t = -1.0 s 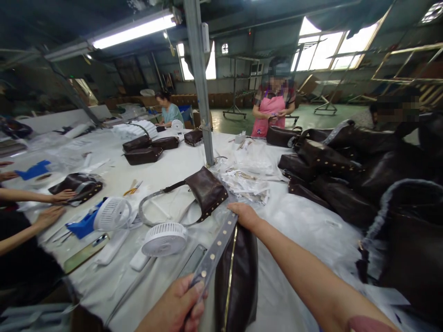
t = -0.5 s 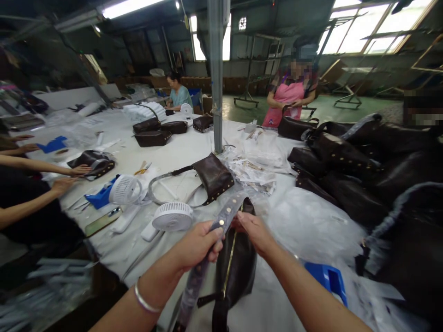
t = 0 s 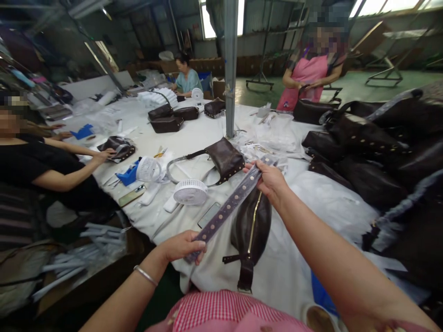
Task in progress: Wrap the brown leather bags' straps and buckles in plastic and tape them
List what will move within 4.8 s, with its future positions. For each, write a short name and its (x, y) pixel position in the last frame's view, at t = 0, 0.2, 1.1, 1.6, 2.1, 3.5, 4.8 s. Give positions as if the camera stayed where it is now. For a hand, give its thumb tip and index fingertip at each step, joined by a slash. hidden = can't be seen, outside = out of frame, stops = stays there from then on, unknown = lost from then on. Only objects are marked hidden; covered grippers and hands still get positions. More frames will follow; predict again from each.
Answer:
brown leather bag with gold zipper and studded strap: (251, 226) (248, 227) (258, 229) (261, 223) (269, 221) (272, 231) (263, 229)
long clear plastic strap sleeve: (225, 211) (221, 215) (226, 191) (218, 194) stops
left hand: (209, 245)/(206, 253) (194, 254)/(193, 262) (227, 219)/(226, 223) (250, 252)/(245, 257) (265, 258)/(267, 246) (269, 260)/(260, 258) (259, 260)/(257, 269)
right hand: (255, 160)/(254, 164) (260, 161)/(258, 162) (278, 231)/(277, 227) (267, 265)/(265, 248) (266, 249)/(261, 252) (376, 308)/(375, 314) unknown

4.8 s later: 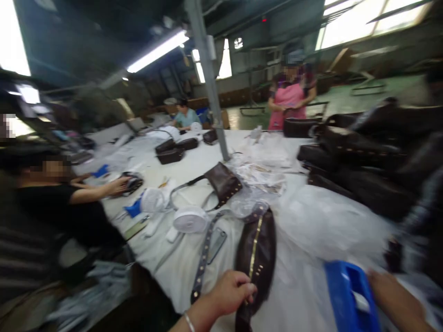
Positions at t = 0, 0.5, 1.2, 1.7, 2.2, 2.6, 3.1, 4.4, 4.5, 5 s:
brown leather bag with gold zipper and studded strap: (256, 254) (252, 250) (255, 253) (249, 253) (249, 255) (247, 253) (247, 251) (252, 250) (251, 251) (254, 255)
small clear plastic sleeve: hidden hidden (291, 283) (249, 297) (265, 263) (260, 256) (260, 255) (248, 264) (249, 272) (237, 325)
left hand: (254, 290)/(253, 302) (250, 298)/(250, 300) (251, 279)/(249, 290) (245, 282)/(244, 287) (251, 294)/(249, 315) (253, 294)/(248, 317) (253, 292)/(247, 315) (254, 302)/(251, 300) (251, 311)/(254, 294) (237, 323)/(246, 295)

